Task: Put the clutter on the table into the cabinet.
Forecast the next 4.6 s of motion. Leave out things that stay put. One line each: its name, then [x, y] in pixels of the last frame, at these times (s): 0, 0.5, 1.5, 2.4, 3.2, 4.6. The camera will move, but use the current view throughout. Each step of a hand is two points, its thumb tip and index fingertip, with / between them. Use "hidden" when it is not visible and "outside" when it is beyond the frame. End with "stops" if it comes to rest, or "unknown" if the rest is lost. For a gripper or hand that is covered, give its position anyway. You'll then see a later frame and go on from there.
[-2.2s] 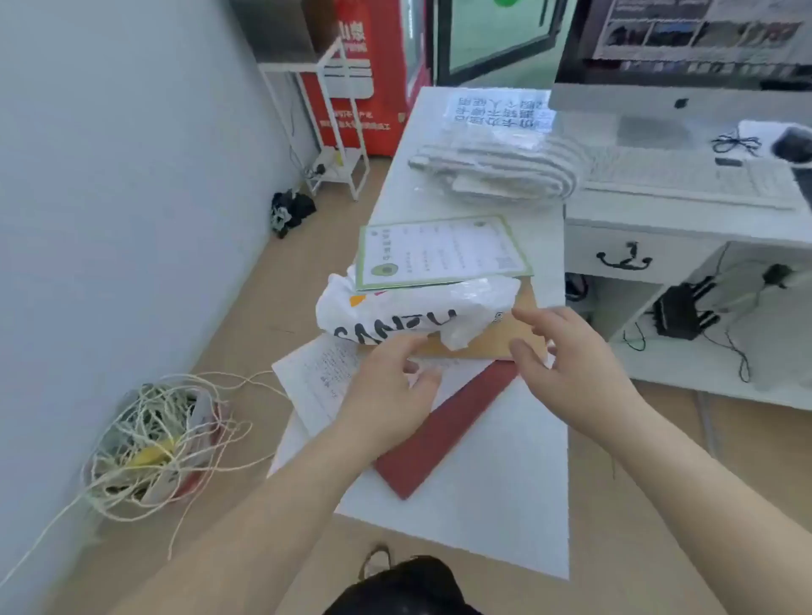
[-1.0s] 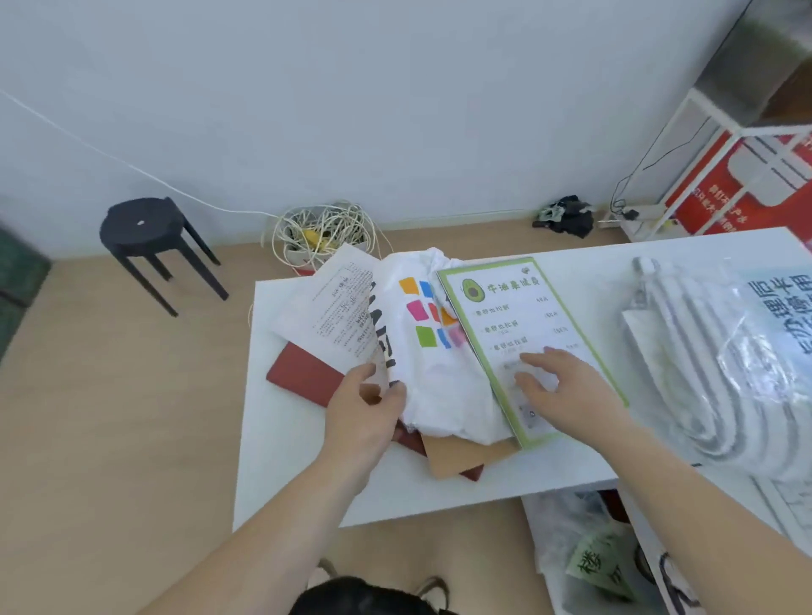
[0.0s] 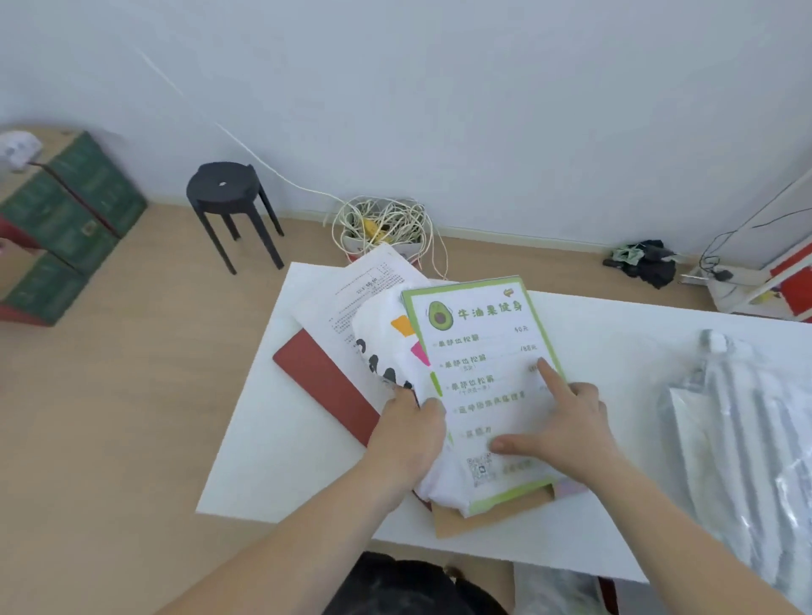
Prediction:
pile of papers with green-bordered sign and white bag: [444, 387] [413, 368] [433, 483] outside [371, 500] [377, 548]
left hand: [436, 411]/[430, 410] [412, 401]/[377, 378] [396, 512]/[351, 508] outside [331, 542]/[330, 495] outside
right hand: [490, 442]/[544, 358] [466, 367]/[485, 301] [467, 496]/[491, 399] outside [361, 607]/[376, 514] outside

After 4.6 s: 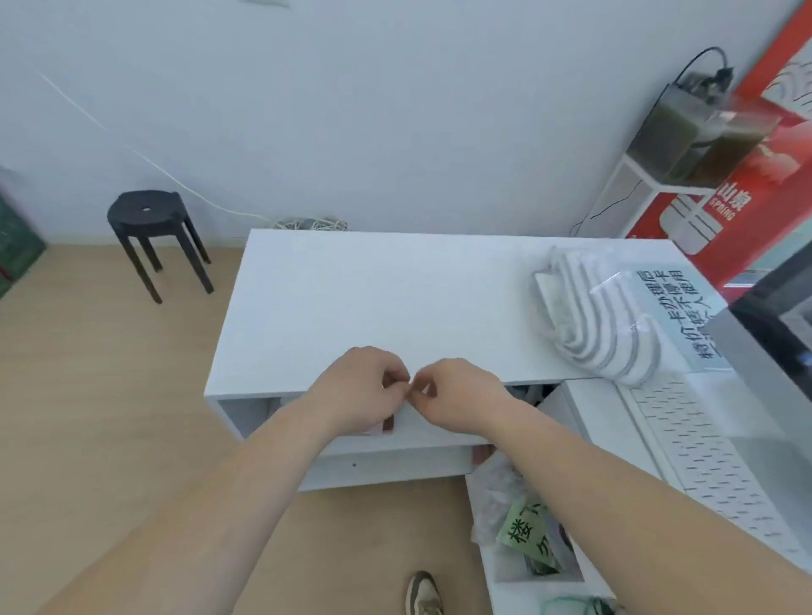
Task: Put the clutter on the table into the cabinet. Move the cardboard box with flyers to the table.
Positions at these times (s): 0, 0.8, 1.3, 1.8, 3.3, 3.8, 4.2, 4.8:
striped cloth in clear plastic bag: [599, 314] [576, 300] [470, 299] outside hidden hidden hidden hidden
left hand: [401, 384]/[407, 391] [587, 326]/[554, 306] [472, 357]/[426, 305] outside/[273, 602] outside outside outside outside
right hand: [409, 389]/[410, 396] [591, 306]/[593, 283] [492, 336]/[499, 281] outside/[365, 593] outside outside outside outside

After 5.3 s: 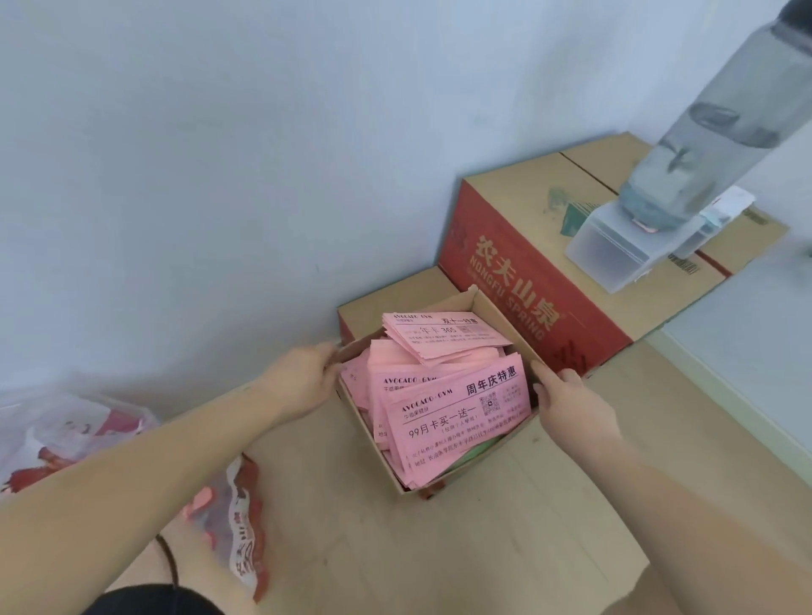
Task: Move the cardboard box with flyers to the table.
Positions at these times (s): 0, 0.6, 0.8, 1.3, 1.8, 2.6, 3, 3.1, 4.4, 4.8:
open cardboard box of pink flyers: [441, 391] [441, 398] [437, 387] [438, 389] [433, 387] [425, 393] [424, 389] [426, 392] [768, 165] hidden
left hand: [336, 364]/[335, 360] [338, 409]/[327, 413] [339, 409]/[334, 428] [376, 371]/[366, 381] [342, 386]/[367, 366] [339, 351]/[328, 349] [316, 355]/[317, 366] [315, 359]/[321, 360] outside unknown
right hand: [540, 386]/[533, 368] [509, 393]/[508, 363] [500, 360]/[492, 319] [501, 391]/[489, 362] [502, 395]/[505, 357] [531, 411]/[505, 387] [529, 375]/[526, 361] [528, 377]/[527, 367] outside unknown

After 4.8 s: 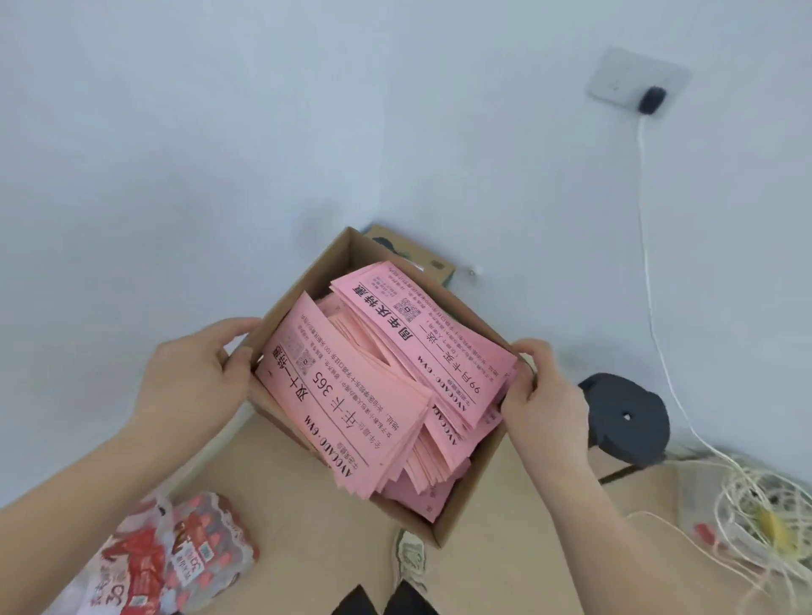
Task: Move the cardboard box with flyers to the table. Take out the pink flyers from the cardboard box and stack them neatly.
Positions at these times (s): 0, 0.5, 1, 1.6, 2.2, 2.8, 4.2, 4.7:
open cardboard box of pink flyers: [384, 383] outside hidden hidden hidden hidden hidden hidden
left hand: [240, 349]/[263, 325] outside unknown
right hand: [525, 373]/[509, 352] outside unknown

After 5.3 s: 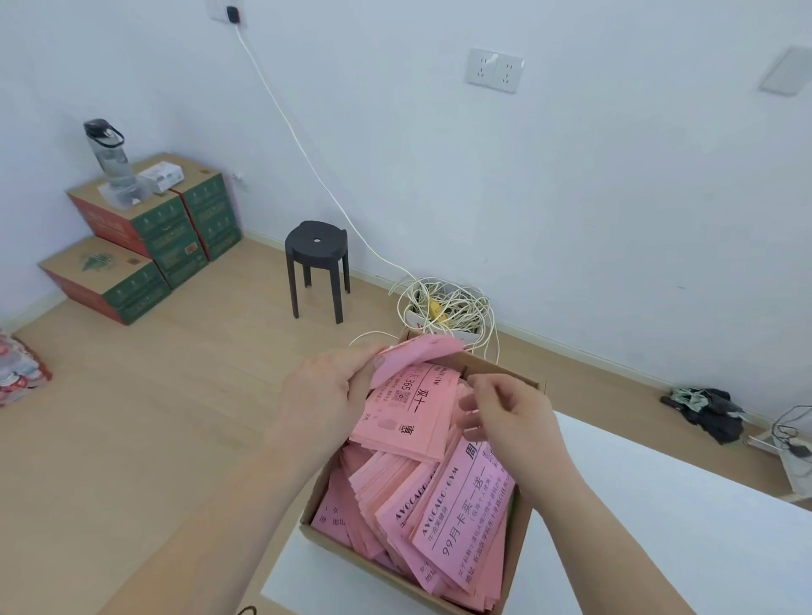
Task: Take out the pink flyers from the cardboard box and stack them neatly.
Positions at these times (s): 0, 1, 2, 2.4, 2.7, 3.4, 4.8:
small stack of pink flyers: [412, 355] [802, 600] [736, 610] [735, 589] [747, 602] [741, 597] [742, 598]
left hand: [371, 357]/[389, 341] [703, 570]/[727, 560] [631, 566]/[636, 561] [629, 556]/[643, 544] [647, 515]/[634, 543] [615, 550]/[610, 574] [628, 562]/[636, 548]
right hand: [479, 378]/[466, 382] [760, 596]/[754, 559] outside outside/[764, 603] [782, 573]/[755, 593] outside/[761, 601] outside/[758, 592]

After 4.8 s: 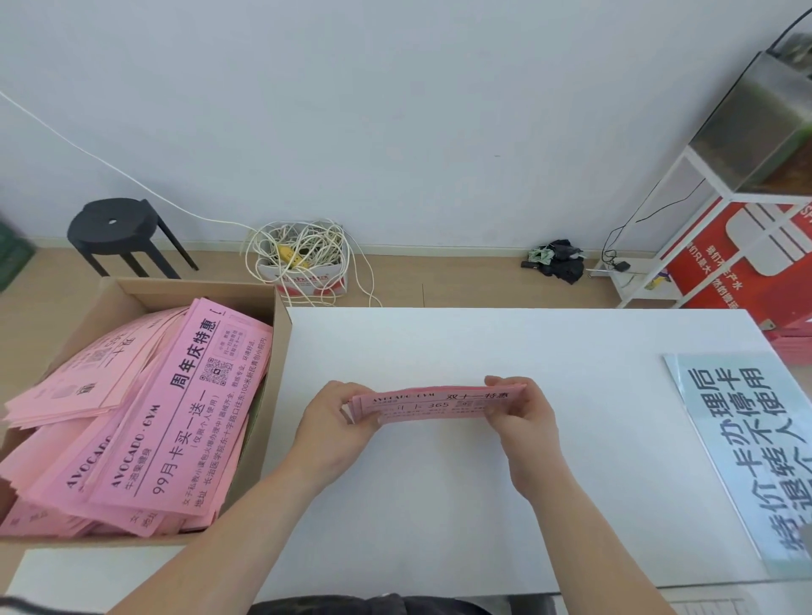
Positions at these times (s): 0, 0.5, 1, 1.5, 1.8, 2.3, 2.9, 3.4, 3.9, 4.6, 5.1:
small stack of pink flyers: [435, 403] [438, 408] [484, 425] [454, 427] [454, 427] [454, 427] [454, 427] [447, 414] [451, 413] [462, 411] [477, 411]
single pink flyer: hidden hidden [392, 368] [413, 352] [445, 393] [464, 419] [471, 418] [460, 416] [466, 419] stops
left hand: [382, 415]/[382, 400] [373, 400]/[380, 402] [350, 378]/[350, 382] [409, 416]/[414, 403] [405, 412]/[397, 404] [400, 418]/[389, 397] [452, 443]/[446, 469] [432, 421]/[403, 436] [421, 423]/[414, 442] [418, 415]/[396, 401] [438, 414]/[445, 407]
right hand: [491, 412]/[491, 390] [508, 412]/[494, 397] [541, 431]/[538, 416] [456, 378]/[449, 390] [512, 406]/[491, 388] [473, 443]/[470, 399] [470, 443]/[487, 370] [468, 445]/[477, 380] [469, 445]/[482, 374] [470, 446]/[491, 376] [469, 444]/[497, 378]

